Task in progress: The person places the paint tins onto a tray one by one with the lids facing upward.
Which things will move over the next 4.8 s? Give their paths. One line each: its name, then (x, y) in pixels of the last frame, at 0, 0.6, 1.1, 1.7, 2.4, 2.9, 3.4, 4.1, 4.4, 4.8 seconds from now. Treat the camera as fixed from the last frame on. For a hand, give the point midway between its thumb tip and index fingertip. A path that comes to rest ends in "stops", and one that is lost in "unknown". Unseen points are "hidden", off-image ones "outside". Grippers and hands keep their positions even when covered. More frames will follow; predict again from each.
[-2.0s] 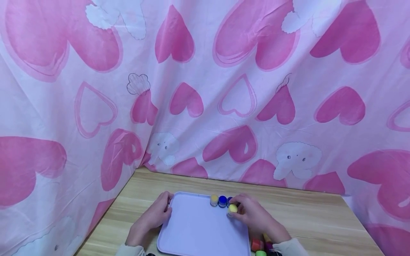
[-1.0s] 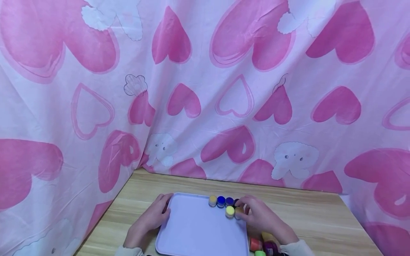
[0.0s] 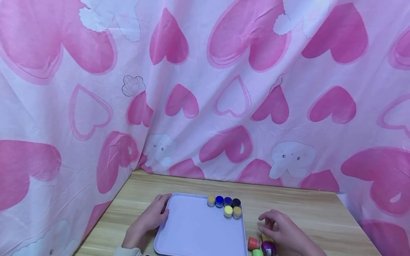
yellow paint tin: (265, 237) (264, 234) (264, 228) (257, 221) (245, 214) (239, 212) (235, 208) (227, 204) (223, 205) (221, 207)
right hand: (259, 228) (260, 236) (260, 228) (256, 222) (244, 214) (239, 212) (232, 208) (225, 206) (221, 208) (219, 210)

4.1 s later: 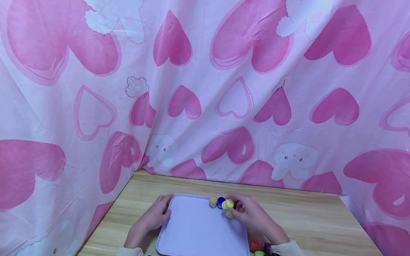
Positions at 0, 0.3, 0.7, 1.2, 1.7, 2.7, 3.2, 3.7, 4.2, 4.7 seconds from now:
yellow paint tin: (229, 205) (225, 206) (223, 208) (222, 210) stops
right hand: (227, 207) (223, 209) (221, 211) (219, 214) (219, 215) (235, 210) (242, 218) (249, 230) (252, 240) (253, 237)

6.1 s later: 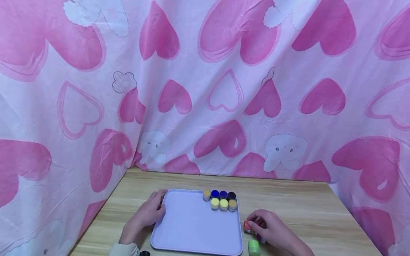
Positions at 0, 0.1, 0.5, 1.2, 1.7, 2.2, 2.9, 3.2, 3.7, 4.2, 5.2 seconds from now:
red-orange paint tin: (249, 227) (249, 226) (249, 225) (247, 226) (247, 220) (244, 216) (239, 211) (236, 207) (229, 204) (221, 202) (209, 200)
right hand: (248, 225) (248, 224) (248, 223) (246, 226) (247, 221) (243, 217) (237, 213) (233, 210) (225, 206) (218, 204) (205, 204)

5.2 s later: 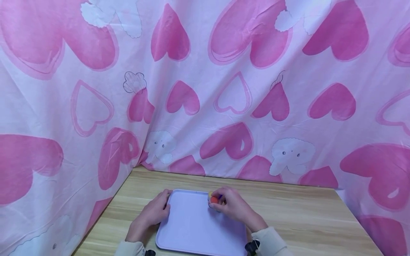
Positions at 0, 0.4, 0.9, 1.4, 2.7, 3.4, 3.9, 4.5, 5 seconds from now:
right hand: (211, 205) (209, 207) (209, 207) (209, 206) (235, 204) (256, 217) (267, 231) (270, 246) (269, 240)

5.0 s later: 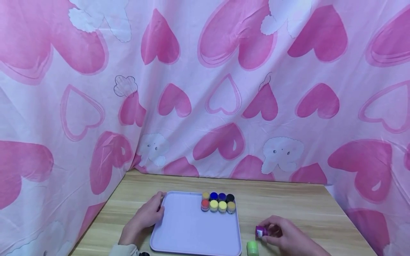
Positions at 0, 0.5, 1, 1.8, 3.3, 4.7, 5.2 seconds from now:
purple paint tin: (261, 232) (254, 224) (243, 216) (234, 214) stops
light green paint tin: (252, 249) (252, 249) (252, 249) (252, 249) (253, 249) (245, 230) (240, 226)
right hand: (262, 236) (254, 228) (242, 219) (232, 218) (249, 244) (243, 235) (237, 227)

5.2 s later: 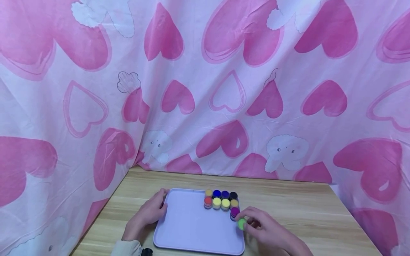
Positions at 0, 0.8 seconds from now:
light green paint tin: (243, 225) (232, 211)
right hand: (240, 226) (229, 214)

